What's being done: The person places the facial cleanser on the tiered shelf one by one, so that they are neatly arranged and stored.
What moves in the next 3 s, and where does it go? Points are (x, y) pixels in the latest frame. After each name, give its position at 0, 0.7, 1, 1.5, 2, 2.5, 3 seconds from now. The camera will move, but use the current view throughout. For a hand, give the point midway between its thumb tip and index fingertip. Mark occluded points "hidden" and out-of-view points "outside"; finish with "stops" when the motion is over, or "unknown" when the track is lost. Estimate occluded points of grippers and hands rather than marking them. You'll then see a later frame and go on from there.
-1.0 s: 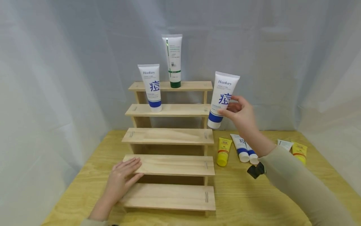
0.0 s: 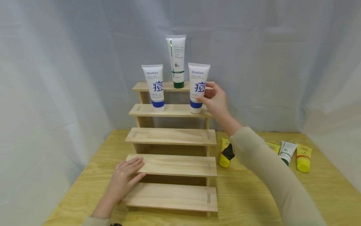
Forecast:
right hand: (195, 91) (194, 91) (194, 91) (195, 92) (206, 99) (223, 110) (249, 125)

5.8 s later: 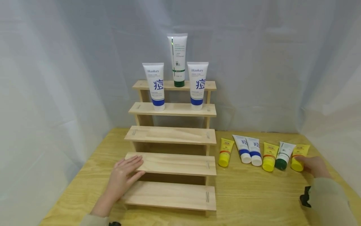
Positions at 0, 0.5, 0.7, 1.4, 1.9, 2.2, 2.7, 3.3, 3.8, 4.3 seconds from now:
yellow cleanser tube: hidden (303, 161) (297, 158) (281, 148) (259, 142) (247, 140) (225, 136) (201, 130) (185, 126) (170, 119)

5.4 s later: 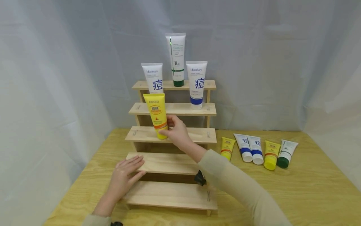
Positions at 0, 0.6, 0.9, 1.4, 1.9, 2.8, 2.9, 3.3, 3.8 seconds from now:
right hand: (157, 123) (153, 123) (152, 123) (155, 124) (174, 125) (218, 131) (223, 131) (246, 134) (272, 138)

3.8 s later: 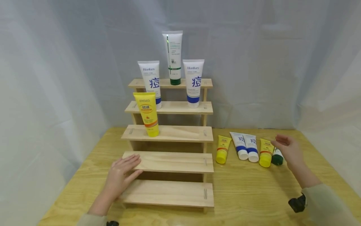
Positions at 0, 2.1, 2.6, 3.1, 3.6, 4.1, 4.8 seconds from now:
white and green cleanser tube: (278, 156) hidden hidden hidden (272, 139) (249, 134) (228, 124)

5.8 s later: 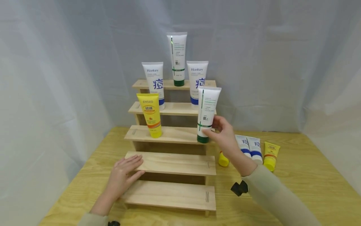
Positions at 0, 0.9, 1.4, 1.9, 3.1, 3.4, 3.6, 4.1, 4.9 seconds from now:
white and green cleanser tube: (206, 114) (198, 113) stops
right hand: (201, 122) (193, 121) (193, 121) (193, 121) (220, 131) (231, 135) (239, 139) (258, 148) (270, 153)

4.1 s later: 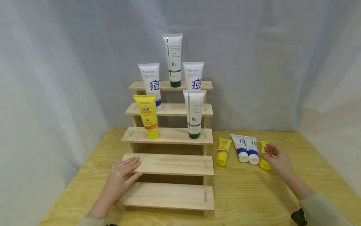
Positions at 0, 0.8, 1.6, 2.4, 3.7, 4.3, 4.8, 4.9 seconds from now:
yellow cleanser tube: (265, 156) (265, 156) (266, 154) (266, 155) (268, 146) (254, 148) (241, 151) (238, 152)
right hand: (255, 147) (267, 152) (264, 155) (263, 154) (263, 145) (250, 147) (236, 150) (233, 151)

